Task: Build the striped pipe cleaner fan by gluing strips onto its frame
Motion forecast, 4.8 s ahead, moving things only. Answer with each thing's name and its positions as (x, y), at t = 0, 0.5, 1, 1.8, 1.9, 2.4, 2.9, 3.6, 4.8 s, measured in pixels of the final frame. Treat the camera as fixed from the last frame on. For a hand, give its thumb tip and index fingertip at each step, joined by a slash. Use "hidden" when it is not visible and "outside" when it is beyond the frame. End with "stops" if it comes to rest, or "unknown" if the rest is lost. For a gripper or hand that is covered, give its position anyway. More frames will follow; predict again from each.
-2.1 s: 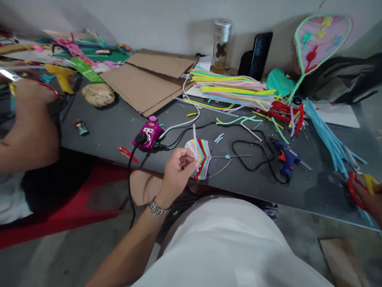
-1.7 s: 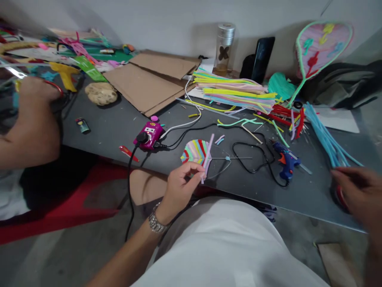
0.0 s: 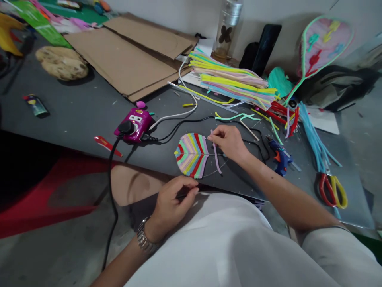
striped pipe cleaner fan on wire frame: (194, 155) (194, 155) (194, 155) (195, 157) (194, 156) (174, 158) (187, 147) stops
left hand: (195, 188)/(197, 188) (186, 180)/(187, 181) (184, 183)/(189, 163) (182, 177)/(185, 167) (182, 177)/(185, 167) (166, 138)/(165, 125) (176, 161)/(184, 155) (183, 174)/(189, 162) (176, 154)/(180, 148)
right hand: (207, 136)/(213, 141) (204, 138)/(209, 141) (260, 116)/(256, 117) (236, 149)/(233, 152) (235, 147)/(235, 152) (225, 177)/(222, 182) (220, 170)/(214, 170) (199, 165)/(194, 158) (213, 156)/(204, 157)

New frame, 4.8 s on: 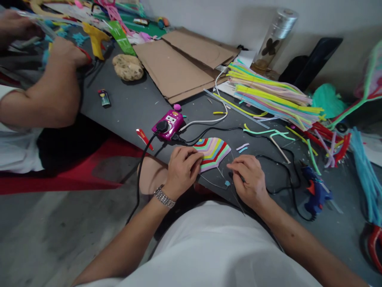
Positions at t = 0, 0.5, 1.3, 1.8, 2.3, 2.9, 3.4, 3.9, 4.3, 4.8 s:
long pale pink pipe cleaner: hidden hidden hidden hidden outside (217, 167) (220, 171) (265, 206) (261, 191) (251, 182)
left hand: (200, 159)/(205, 154) (203, 160)/(204, 155) (201, 159)/(205, 154) (201, 158)/(205, 154) (201, 158)/(205, 154) (185, 178)/(183, 165) (184, 174)/(187, 171) (203, 197)/(208, 200) (208, 199)/(207, 202) (207, 210)/(203, 210)
right hand: (237, 170)/(227, 169) (250, 163)/(243, 163) (290, 93)/(283, 92) (309, 87)/(309, 87) outside (264, 172)/(255, 176) (264, 171)/(257, 177) (211, 198)/(213, 205) (216, 197)/(215, 204) (204, 211)/(204, 213)

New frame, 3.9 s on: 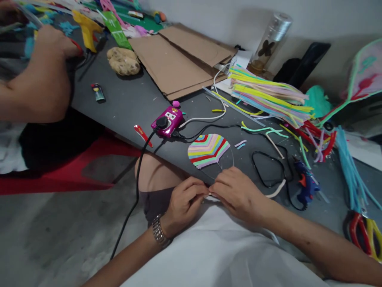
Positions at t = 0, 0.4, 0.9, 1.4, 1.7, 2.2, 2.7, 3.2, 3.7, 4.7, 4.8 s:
striped pipe cleaner fan on wire frame: (209, 151) (209, 151) (209, 151) (209, 151) (209, 151) (209, 151) (211, 146) (212, 141) (219, 134) (228, 137) (228, 137)
long pale pink pipe cleaner: (263, 197) (259, 183) (250, 175) (250, 178) (251, 179) (260, 169) hidden hidden hidden (269, 177) (269, 178)
left hand: (204, 192)/(209, 194) (208, 193)/(207, 196) (209, 203)/(205, 204) (210, 201)/(204, 200) (212, 202)/(207, 202) (204, 183)/(205, 180) (214, 165)/(211, 163) (202, 152)/(197, 149) (210, 151)/(205, 146) (214, 143)/(210, 144) (215, 143)/(210, 143)
right hand: (212, 192)/(214, 199) (217, 190)/(216, 197) (206, 203)/(205, 206) (210, 198)/(212, 202) (211, 200)/(214, 205) (223, 168)/(223, 170) (227, 166)/(229, 170) (221, 157)/(221, 162) (206, 145)/(202, 148) (214, 145)/(213, 148) (215, 145)/(214, 147)

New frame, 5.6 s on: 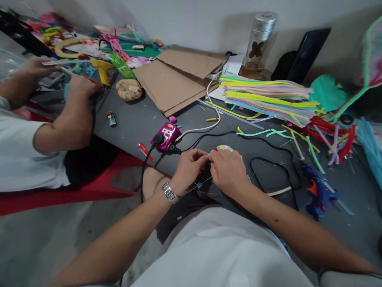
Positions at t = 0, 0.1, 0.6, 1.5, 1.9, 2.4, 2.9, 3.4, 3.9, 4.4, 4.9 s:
striped pipe cleaner fan on wire frame: (224, 153) (225, 155) (225, 160) (226, 164) (228, 175) (228, 177) (228, 178) (229, 177) (227, 175) (223, 166) (223, 154)
long pale pink pipe cleaner: (270, 194) (270, 196) (257, 195) (283, 220) (235, 207) (234, 206) (235, 205) (240, 203) (242, 202) (241, 198) (210, 164)
left hand: (212, 155)/(210, 159) (212, 156)/(210, 160) (215, 158)/(213, 161) (216, 160)/(210, 160) (218, 159)/(212, 160) (213, 163)/(212, 163) (213, 164)/(209, 167) (213, 164)/(206, 170) (211, 162)/(205, 167) (208, 156)/(205, 159) (207, 155)/(202, 162)
right hand: (213, 161)/(212, 162) (214, 164)/(213, 164) (217, 168)/(214, 168) (212, 173)/(208, 170) (218, 153)/(213, 151) (214, 159)/(214, 160) (213, 160)/(214, 161) (213, 160)/(214, 162) (211, 159)/(211, 160) (216, 148)/(215, 149) (216, 176)/(213, 174)

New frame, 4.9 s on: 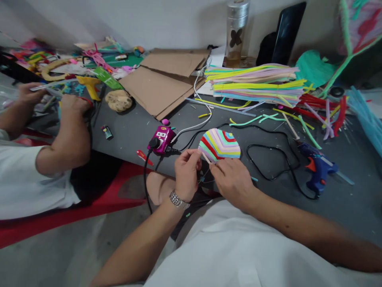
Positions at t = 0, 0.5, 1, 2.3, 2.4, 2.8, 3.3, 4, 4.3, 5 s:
striped pipe cleaner fan on wire frame: (218, 147) (222, 146) (227, 147) (229, 144) (229, 145) (230, 145) (225, 149) stops
long pale pink pipe cleaner: (207, 159) (210, 155) (213, 154) (216, 153) (216, 153) (218, 155) (215, 161) (220, 161) (220, 161) (276, 176)
left hand: (202, 150)/(198, 157) (206, 148)/(202, 153) (210, 146)/(208, 146) (215, 143)/(209, 144) (215, 143)/(210, 144) (216, 143)/(217, 146) (207, 164)/(206, 151) (213, 156)/(211, 153) stops
right hand: (214, 169)/(211, 168) (219, 168)/(215, 166) (220, 167)/(216, 165) (225, 165)/(221, 163) (224, 165)/(220, 163) (225, 165)/(222, 165) (226, 167)/(225, 168) (230, 166)/(226, 168) (229, 164)/(228, 169) (228, 165)/(226, 166)

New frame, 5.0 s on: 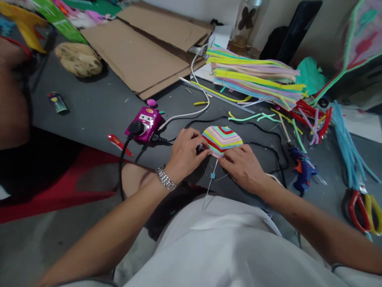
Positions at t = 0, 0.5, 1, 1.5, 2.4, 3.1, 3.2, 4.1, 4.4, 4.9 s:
long pale pink pipe cleaner: (273, 177) (272, 176) (271, 177) (270, 177) (270, 176) (276, 171) (266, 148) (260, 138) (263, 143) (260, 135)
left hand: (209, 149)/(207, 147) (215, 171)/(220, 164) (215, 170)/(219, 162) (217, 176)/(218, 164) (204, 144)/(206, 145) (204, 143)/(206, 147) (204, 144)/(206, 147) (217, 163)/(219, 159) stops
right hand: (224, 162)/(220, 163) (221, 164)/(221, 163) (223, 163)/(220, 161) (223, 164)/(221, 162) (226, 160)/(221, 161) (223, 158)/(225, 161) (223, 158)/(225, 160) (224, 154)/(221, 158) (225, 153)/(221, 157) (221, 152)/(218, 152)

